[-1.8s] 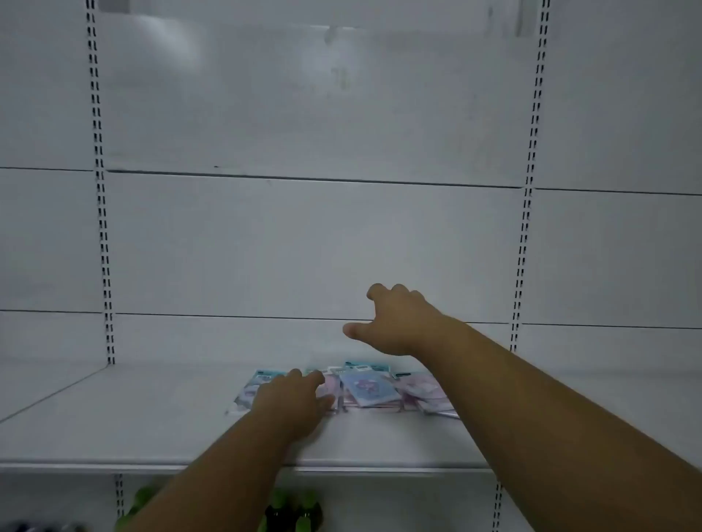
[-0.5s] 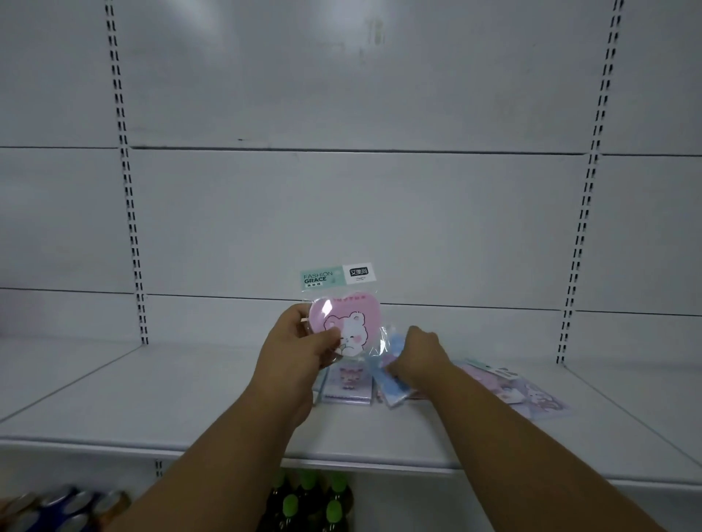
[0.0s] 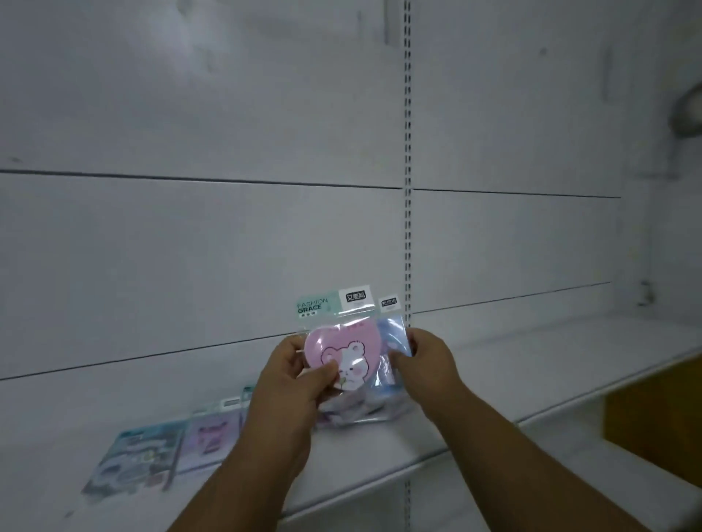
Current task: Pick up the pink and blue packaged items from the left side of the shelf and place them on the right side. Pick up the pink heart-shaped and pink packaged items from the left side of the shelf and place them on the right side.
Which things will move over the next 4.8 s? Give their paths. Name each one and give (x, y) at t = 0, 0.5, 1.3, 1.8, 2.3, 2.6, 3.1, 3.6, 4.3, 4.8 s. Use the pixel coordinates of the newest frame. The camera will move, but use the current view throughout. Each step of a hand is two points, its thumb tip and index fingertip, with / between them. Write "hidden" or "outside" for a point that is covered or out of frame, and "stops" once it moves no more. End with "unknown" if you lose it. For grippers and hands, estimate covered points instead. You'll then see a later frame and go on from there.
pink heart-shaped bear packet: (342, 347) (539, 336) (502, 340) (502, 369) stops
blue cartoon girl packet: (392, 346) (585, 342) (554, 307) (558, 313) (569, 317) (588, 325) (561, 347) (558, 354) stops
left hand: (333, 369)/(331, 347) (539, 355)/(533, 335) (508, 342)/(499, 342) (509, 369)/(494, 372) (510, 335)/(506, 347) (560, 311)/(557, 318) (540, 339)/(529, 342) (529, 337)/(509, 336) (375, 406)/(347, 412) (350, 388)/(312, 391)
right hand: (395, 356)/(389, 358) (593, 343)/(586, 342) (557, 313)/(550, 310) (554, 317)/(553, 313) (567, 319)/(567, 316) (589, 323)/(590, 319) (566, 344)/(582, 339) (551, 301)/(538, 286) (400, 346)/(384, 319) (343, 336)/(339, 318)

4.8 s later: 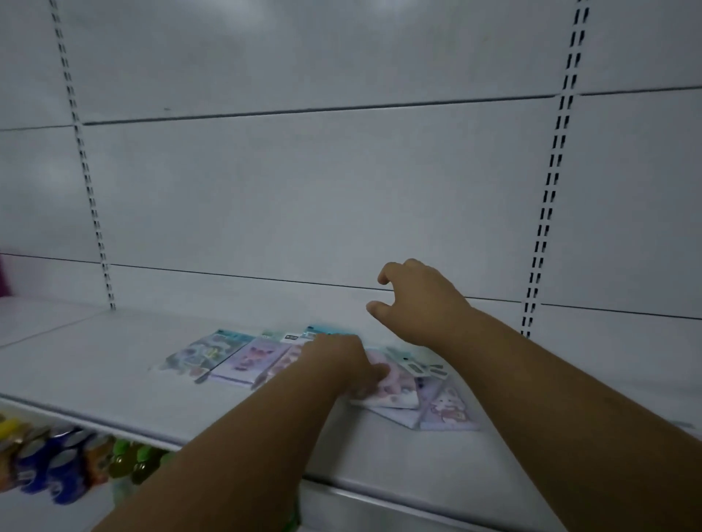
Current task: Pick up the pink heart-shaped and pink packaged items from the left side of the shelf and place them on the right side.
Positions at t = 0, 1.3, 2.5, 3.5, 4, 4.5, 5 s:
pink heart-shaped bear packet: (386, 374) (331, 329) (669, 414) (599, 425) (599, 425) (599, 425) hidden
pink unicorn packet with teal header: (393, 396) (387, 342) outside outside outside outside outside
left hand: (387, 367)/(353, 354) (295, 331)/(295, 322) (696, 412)/(672, 413) outside outside outside (607, 460)/(566, 443)
right hand: (367, 301)/(381, 280) (417, 343)/(408, 344) outside outside outside outside (692, 374)/(658, 318)

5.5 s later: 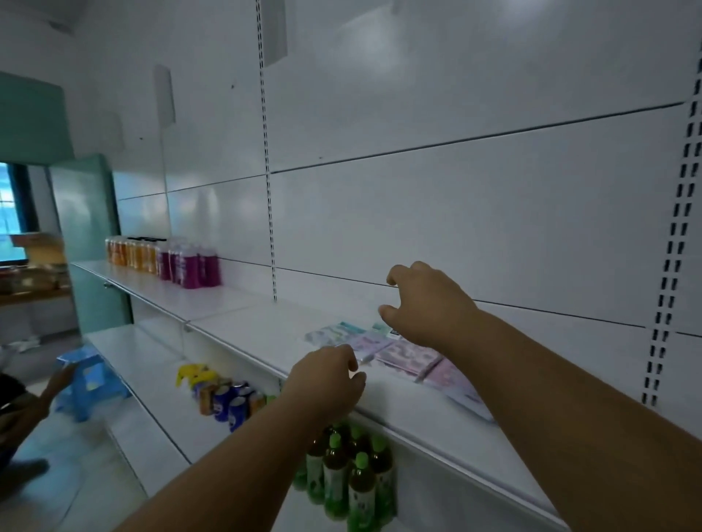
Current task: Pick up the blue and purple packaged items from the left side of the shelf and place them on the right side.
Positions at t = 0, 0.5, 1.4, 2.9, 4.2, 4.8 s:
blue-grey unicorn packet with teal header: (332, 335) (332, 335) (299, 285) outside outside hidden
purple cartoon character packet: (366, 344) (366, 344) (352, 337) outside outside outside
left hand: (366, 370)/(357, 365) (326, 325)/(320, 319) (292, 291)/(293, 288) outside outside unknown
right hand: (379, 303)/(391, 282) (335, 287)/(349, 273) (336, 334)/(360, 340) unknown

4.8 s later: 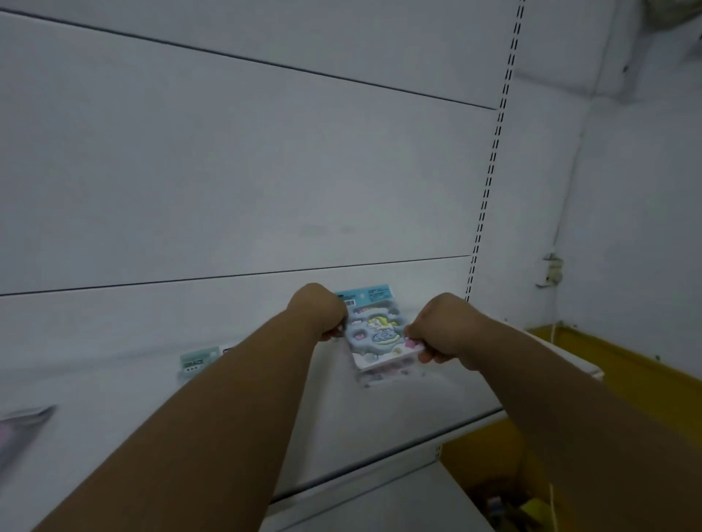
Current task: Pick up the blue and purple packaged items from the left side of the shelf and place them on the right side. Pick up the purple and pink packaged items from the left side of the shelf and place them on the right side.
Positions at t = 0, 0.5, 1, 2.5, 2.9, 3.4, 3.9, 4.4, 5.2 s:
blue-grey unicorn packet with teal header: (376, 328) (377, 350) (374, 359) stops
pink unicorn packet with teal header: outside outside outside outside outside outside outside outside (312, 302)
left hand: (341, 313)/(337, 319) (342, 322)/(327, 311) (92, 379)/(69, 371) unknown
right hand: (408, 334)/(410, 344) (393, 327)/(398, 315) outside/(14, 254) unknown

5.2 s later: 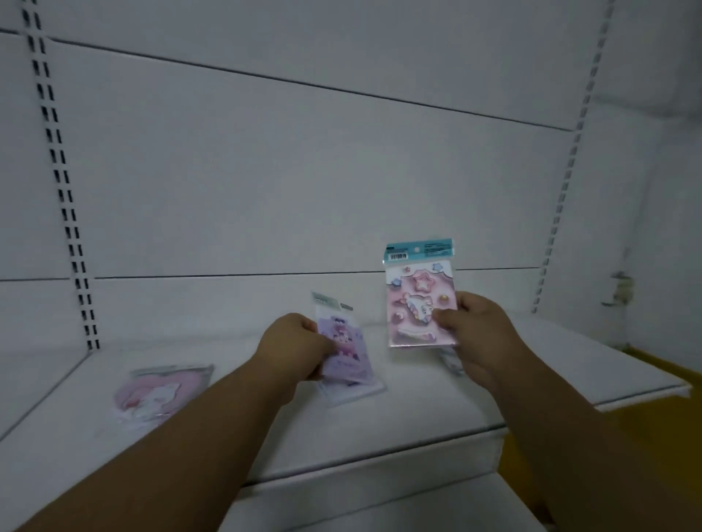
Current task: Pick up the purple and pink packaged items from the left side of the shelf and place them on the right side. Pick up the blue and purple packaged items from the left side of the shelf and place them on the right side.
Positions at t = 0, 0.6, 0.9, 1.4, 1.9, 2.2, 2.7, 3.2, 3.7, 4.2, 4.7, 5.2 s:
pink unicorn packet with teal header: (420, 296) (424, 300) (459, 316) (462, 342) stops
blue-grey unicorn packet with teal header: outside outside outside outside outside outside outside outside outside outside outside (118, 332)
purple cartoon character packet: outside outside outside outside outside outside outside outside outside outside outside (174, 391)
left hand: (332, 346)/(325, 346) (363, 300)/(354, 312) (429, 303)/(424, 311) (436, 317)/(422, 319) (340, 335)/(314, 328) outside outside outside outside outside outside outside
right hand: (432, 315)/(427, 304) (438, 316)/(432, 305) (476, 320)/(478, 321) (482, 325)/(494, 321) (337, 271)/(334, 233) outside outside outside outside outside outside (189, 397)/(192, 384)

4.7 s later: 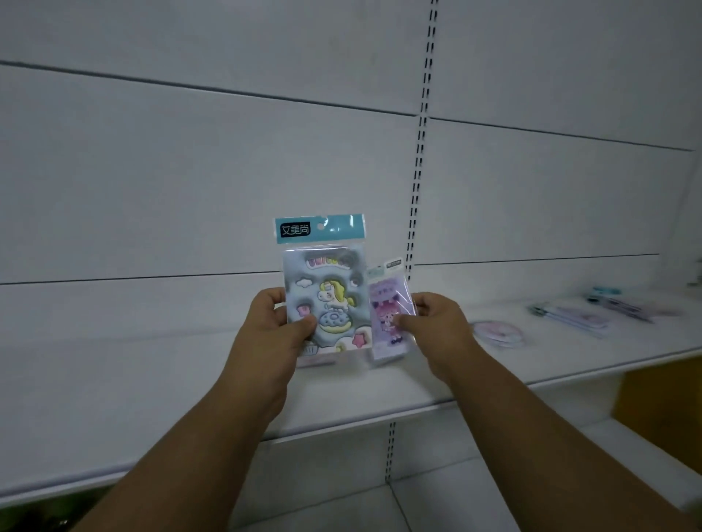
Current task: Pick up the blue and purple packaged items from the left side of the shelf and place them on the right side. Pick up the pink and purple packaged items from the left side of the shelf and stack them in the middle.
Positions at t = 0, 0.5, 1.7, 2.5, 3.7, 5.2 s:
blue-grey unicorn packet with teal header: (326, 290) (544, 287) (597, 275) (620, 303) hidden hidden
purple cartoon character packet: (391, 313) (601, 309) (573, 317) stops
pink cartoon girl packet: (316, 361) (316, 361) (316, 361) (316, 361) (316, 361) (296, 291)
left hand: (314, 311)/(304, 296) (551, 311)/(540, 297) (615, 290)/(608, 282) (608, 291)/(604, 293) (398, 353)/(374, 349) (288, 316)/(286, 303)
right hand: (396, 324)/(397, 311) (618, 312)/(618, 306) (628, 266)/(624, 285) (648, 296)/(660, 296) (451, 276)/(440, 251) (352, 348)/(368, 337)

